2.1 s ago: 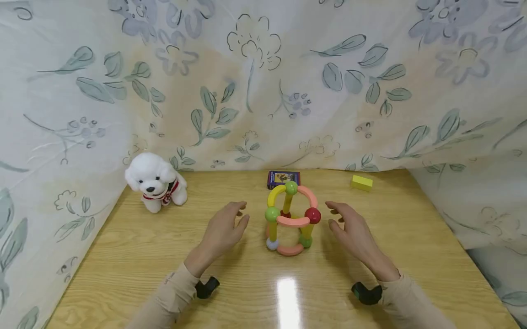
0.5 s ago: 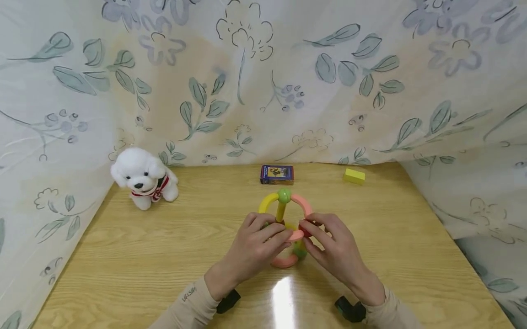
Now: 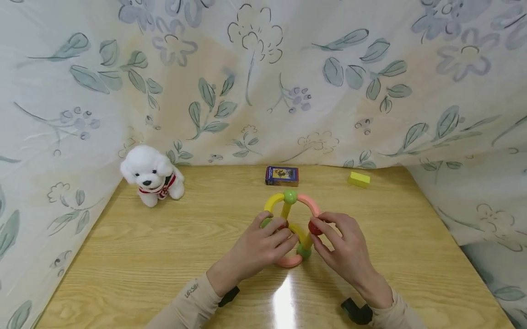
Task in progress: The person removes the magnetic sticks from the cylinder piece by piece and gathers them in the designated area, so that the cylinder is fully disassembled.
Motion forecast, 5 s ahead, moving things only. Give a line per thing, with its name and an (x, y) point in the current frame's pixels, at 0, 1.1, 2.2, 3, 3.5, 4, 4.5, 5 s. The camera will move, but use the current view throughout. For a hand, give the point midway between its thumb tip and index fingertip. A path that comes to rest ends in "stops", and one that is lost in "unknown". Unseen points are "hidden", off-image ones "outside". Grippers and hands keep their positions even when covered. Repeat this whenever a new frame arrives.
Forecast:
magnetic stick-and-ball cylinder frame: (290, 234) (287, 234) (287, 234) (286, 233) (284, 235) (283, 235) (278, 231) (280, 230)
pink curved magnetic stick: hidden (289, 245) hidden (342, 221) stops
pink curved magnetic stick: (309, 203) (308, 203) (309, 202) (316, 214) (303, 239) (297, 242) (288, 236) (291, 235)
red magnetic ball: (315, 227) (316, 226) (316, 226) (308, 236) (279, 243) (278, 242) (271, 237) (274, 236)
yellow straight magnetic stick: (309, 241) hidden (308, 241) (300, 249) (275, 255) hidden hidden hidden
yellow curved magnetic stick: (273, 200) (271, 201) (271, 200) (283, 193) (296, 199) (294, 199) (287, 195) (287, 194)
green magnetic ball: (290, 196) (289, 197) (290, 196) (304, 199) (310, 218) (308, 218) (300, 213) (302, 211)
yellow straight magnetic stick: (286, 210) (284, 212) (284, 211) (296, 212) hidden hidden hidden hidden
left hand: (294, 238) (268, 218) (265, 222) (268, 234) (264, 219) (291, 245) (283, 240) (283, 240)
right hand: (314, 228) (293, 242) (340, 213) (301, 251) (286, 256) (300, 243) (291, 237) (294, 235)

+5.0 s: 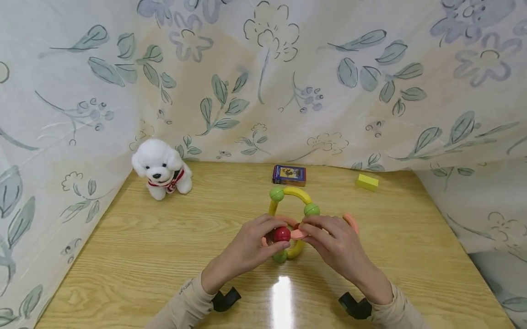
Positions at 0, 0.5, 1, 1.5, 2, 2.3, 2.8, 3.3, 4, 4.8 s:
magnetic stick-and-ball cylinder frame: (288, 228) (289, 229) (289, 229) (289, 229) (290, 229) (290, 229) (289, 230) (289, 229) (278, 231) (277, 230)
pink curved magnetic stick: (301, 234) (301, 235) (301, 235) (302, 234) (306, 233) (311, 225) (309, 227) (313, 225) (303, 214) (307, 218)
yellow curved magnetic stick: (298, 193) (298, 193) (299, 192) (298, 192) (299, 190) (300, 192) (300, 192) (298, 193) (278, 195) (278, 194)
green magnetic ball: (312, 211) (312, 211) (312, 211) (312, 211) (314, 208) (314, 209) (315, 209) (315, 208) (298, 197) (295, 197)
yellow straight magnetic stick: hidden hidden hidden hidden (305, 220) (306, 219) (306, 219) (307, 219) (293, 211) (291, 211)
left hand: (292, 238) (293, 239) (293, 238) (294, 238) (293, 238) (294, 237) (276, 194) (283, 196) (272, 204) (272, 203)
right hand: (303, 234) (304, 235) (303, 235) (304, 234) (306, 234) (308, 235) (325, 227) (317, 227) (305, 206) (307, 203)

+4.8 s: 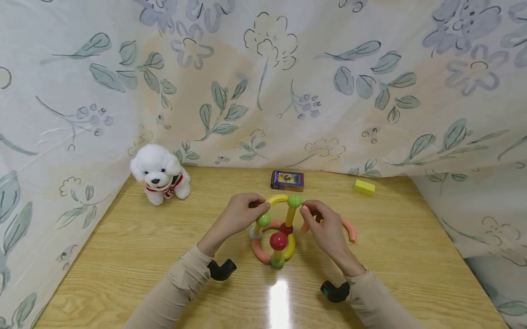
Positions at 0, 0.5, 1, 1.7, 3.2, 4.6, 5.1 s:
magnetic stick-and-ball cylinder frame: (276, 234) (271, 233) (272, 232) (273, 231) (288, 227) stops
pink curved magnetic stick: (306, 222) (364, 231) (362, 231) stops
red magnetic ball: (278, 241) (275, 239) (276, 239) (293, 233) (315, 218) (327, 199) (326, 198)
yellow straight magnetic stick: (278, 255) (274, 254) (274, 252) (289, 246) (310, 232) stops
green magnetic ball: (294, 201) (290, 198) (291, 197) (281, 193) (284, 191) stops
yellow straight magnetic stick: (290, 216) (287, 213) (287, 213) (280, 209) (285, 205) stops
right hand: (306, 207) (362, 218) (332, 221) (291, 247) (313, 219) (329, 201) (331, 198)

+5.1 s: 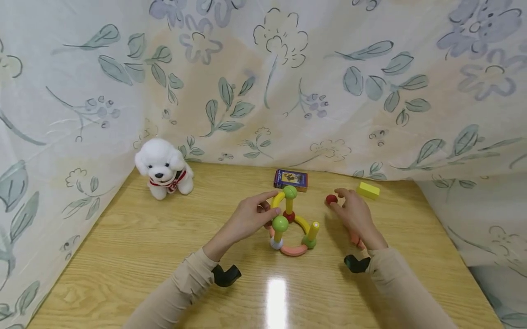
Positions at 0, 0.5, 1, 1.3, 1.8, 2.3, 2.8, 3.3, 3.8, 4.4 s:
magnetic stick-and-ball cylinder frame: (290, 228) (292, 227) (292, 230) (293, 229) (293, 229) (293, 230) (292, 230) (292, 230) (293, 231) (291, 239)
yellow straight magnetic stick: (313, 231) (316, 232) (310, 240) (308, 240) (308, 242) (308, 242) (359, 218) (380, 226) (386, 228) (386, 228)
yellow curved magnetic stick: (278, 199) (279, 200) (283, 198) (286, 196) (286, 195) (286, 194) (287, 194) (287, 194) (287, 196) (301, 203)
green magnetic ball: (290, 192) (293, 192) (302, 194) (305, 194) (305, 194) (306, 194) (307, 194) (306, 194) (306, 195) (318, 220)
yellow straight magnetic stick: (289, 206) (291, 206) (300, 208) (303, 209) (303, 209) (303, 209) (303, 209) (303, 209) (304, 210) (314, 231)
left hand: (283, 202) (276, 207) (284, 215) (283, 223) (281, 223) (281, 223) (281, 222) (280, 223) (281, 225) (283, 218)
right hand: (335, 200) (314, 243) (310, 253) (306, 250) (304, 252) (304, 252) (364, 225) (391, 226) (308, 211) (311, 234)

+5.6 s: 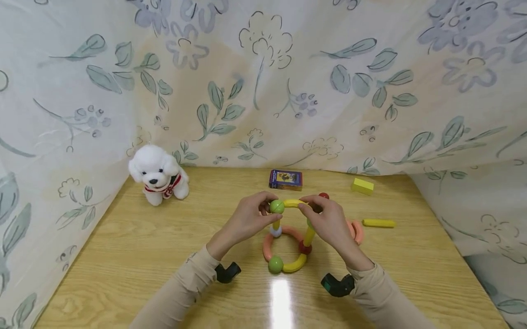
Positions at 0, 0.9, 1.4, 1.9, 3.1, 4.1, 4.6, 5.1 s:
yellow curved magnetic stick: (296, 203) (303, 205) (305, 214) (305, 214) (293, 203) (292, 191) stops
green magnetic ball: (311, 220) (309, 219) (308, 219) (312, 218) (303, 200) (313, 185) stops
yellow straight magnetic stick: (309, 236) (311, 237) (308, 239) (308, 239) (306, 219) (299, 210) stops
left hand: (282, 211) (279, 209) (282, 209) (283, 208) (274, 234) (280, 241) (268, 234) (269, 234)
right hand: (301, 204) (307, 207) (303, 213) (306, 210) (305, 260) (295, 242) (294, 216) (301, 205)

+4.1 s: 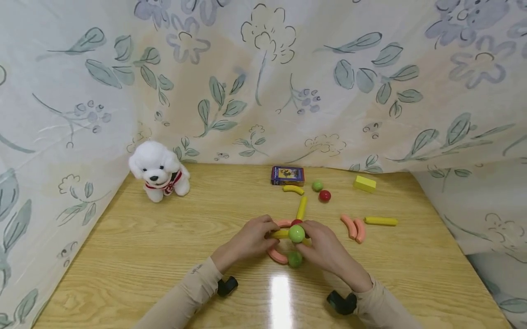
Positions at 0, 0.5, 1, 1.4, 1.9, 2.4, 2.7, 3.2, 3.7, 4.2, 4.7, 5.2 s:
yellow curved magnetic stick: (294, 188) (294, 188) (294, 188) (308, 198) (323, 208) (321, 213) (322, 212) (330, 194) (343, 194) (311, 202) (309, 201) (307, 182)
green magnetic ball: (317, 186) (317, 186) (317, 186) (317, 186) (317, 186) (317, 186) (317, 186) (306, 193) (300, 198) (296, 200) (299, 199) (300, 198)
left hand: (282, 239) (270, 232) stops
right hand: (296, 240) (295, 214) (302, 203) (296, 217) (296, 223) (327, 209) (327, 213) (334, 198) (347, 196) (307, 205) (304, 204) (303, 182)

